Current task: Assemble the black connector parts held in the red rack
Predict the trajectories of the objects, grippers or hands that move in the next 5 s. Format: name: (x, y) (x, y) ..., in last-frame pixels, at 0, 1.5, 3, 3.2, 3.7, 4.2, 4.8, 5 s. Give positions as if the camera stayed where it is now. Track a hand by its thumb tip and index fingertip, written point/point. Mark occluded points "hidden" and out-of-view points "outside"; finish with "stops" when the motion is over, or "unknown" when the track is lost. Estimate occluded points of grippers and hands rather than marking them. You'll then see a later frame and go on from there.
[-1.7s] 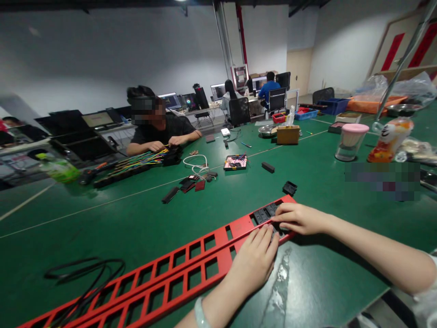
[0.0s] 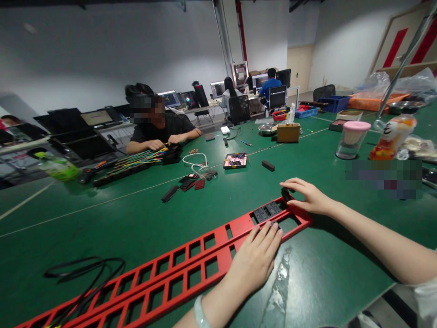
black connector part: (285, 194) (283, 224) stops
black connector part: (290, 185) (290, 185) (290, 185) hidden hidden hidden (286, 211) (286, 217)
right hand: (291, 203)/(281, 186) (290, 239)/(274, 222) (289, 204)/(281, 202) (292, 193)/(284, 189) (292, 193)/(283, 186) (292, 194)/(284, 189) (291, 220)/(276, 199) (294, 226)/(276, 209)

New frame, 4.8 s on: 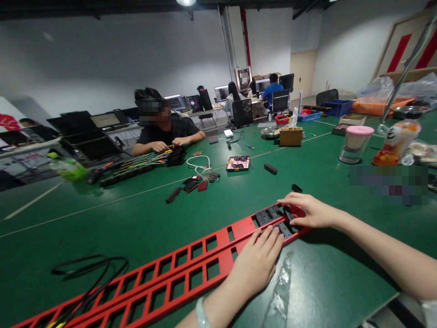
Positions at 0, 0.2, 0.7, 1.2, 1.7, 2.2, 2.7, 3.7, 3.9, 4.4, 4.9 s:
black connector part: (288, 213) (288, 220) (290, 225) (289, 226) stops
right hand: (294, 223)/(278, 202) (296, 229)/(278, 212) (296, 236)/(278, 217) (295, 238)/(279, 221) (295, 239)/(281, 225) stops

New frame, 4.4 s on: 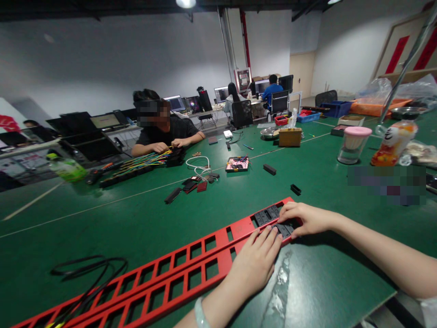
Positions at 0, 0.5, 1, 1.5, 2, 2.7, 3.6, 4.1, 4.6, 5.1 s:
black connector part: (296, 190) (296, 190) (296, 190) (296, 190) (296, 190) (294, 190) (293, 190) (292, 194) (288, 212) (293, 218)
right hand: (295, 241)/(280, 225) (293, 240)/(279, 226) (291, 244)/(278, 227) (289, 241)/(277, 223) (286, 239)/(275, 231) (298, 193)/(289, 185) (294, 195)/(288, 185) (295, 201)/(289, 194) (294, 222)/(284, 216) (299, 230)/(280, 212)

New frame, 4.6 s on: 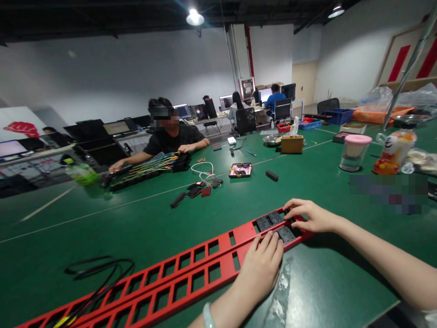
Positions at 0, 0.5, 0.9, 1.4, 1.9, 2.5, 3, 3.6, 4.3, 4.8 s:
black connector part: (290, 217) (294, 223) (293, 225) (293, 227) stops
right hand: (296, 227)/(286, 221) (301, 235)/(281, 217) (299, 236)/(282, 218) (300, 239)/(283, 222) (300, 240)/(284, 227) (300, 240)/(286, 231) stops

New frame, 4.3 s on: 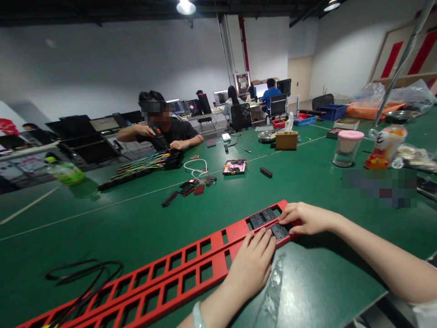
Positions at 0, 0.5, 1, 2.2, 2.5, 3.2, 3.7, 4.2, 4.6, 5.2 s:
black connector part: (281, 231) (281, 231) (281, 231) hidden hidden (267, 242) hidden hidden hidden hidden
black connector part: (286, 228) (287, 227) (287, 229) hidden hidden (274, 237) hidden hidden hidden hidden
row of black connector parts: (262, 218) (262, 218) (262, 218) (251, 222) (251, 209) (255, 210) (255, 210) (255, 210) (255, 210) (252, 215)
right hand: (292, 235)/(279, 227) (291, 235)/(280, 228) (279, 218)/(273, 210) (249, 225)/(259, 217) (247, 214)/(259, 203) (264, 243)/(273, 217) (259, 241)/(269, 229) (274, 196)/(280, 189) (266, 195)/(272, 187) (251, 218)/(245, 215)

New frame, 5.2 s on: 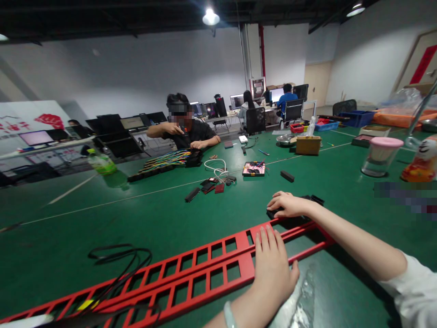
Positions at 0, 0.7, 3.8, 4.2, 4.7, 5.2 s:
row of black connector parts: (279, 214) (277, 213) (291, 206) (294, 214) (286, 221) (286, 223)
left hand: (299, 262)/(278, 233) (296, 262)/(279, 233) outside (265, 204)/(258, 197) (273, 213)/(269, 210) (278, 216)/(275, 219)
right hand: (276, 218)/(269, 214) (274, 218)/(270, 216) (284, 211)/(276, 197) (290, 220)/(280, 207) (291, 227)/(279, 215) (292, 230)/(281, 217)

